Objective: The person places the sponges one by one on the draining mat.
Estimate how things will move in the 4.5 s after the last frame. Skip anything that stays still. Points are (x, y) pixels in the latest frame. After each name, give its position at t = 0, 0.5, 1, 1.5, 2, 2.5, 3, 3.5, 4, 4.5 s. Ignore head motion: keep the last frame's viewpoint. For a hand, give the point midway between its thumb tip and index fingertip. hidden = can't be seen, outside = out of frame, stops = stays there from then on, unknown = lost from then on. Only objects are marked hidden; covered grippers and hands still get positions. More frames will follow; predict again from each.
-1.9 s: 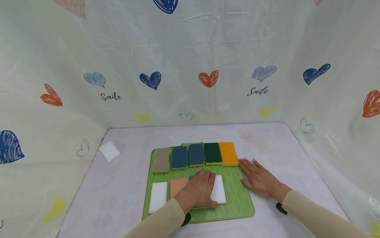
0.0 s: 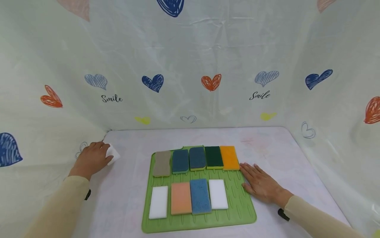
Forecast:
white rectangular sponge: (112, 154) (112, 154) (111, 152) (111, 152) (111, 149) (120, 146) (146, 143) (191, 159) (233, 183) (242, 191)
left hand: (105, 153) (102, 157) (103, 155) (104, 156) (102, 155) (112, 148) (138, 144) (186, 159) (229, 183) (239, 192)

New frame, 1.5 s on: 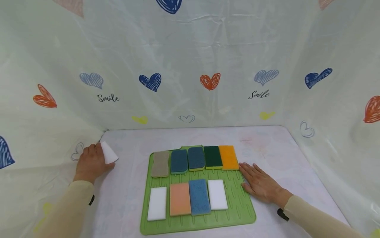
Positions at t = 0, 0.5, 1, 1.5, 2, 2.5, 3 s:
white rectangular sponge: (108, 153) (107, 150) (117, 146) (143, 144) (190, 159) (232, 183) (241, 191)
left hand: (101, 157) (99, 156) (108, 149) (136, 145) (185, 160) (229, 184) (238, 192)

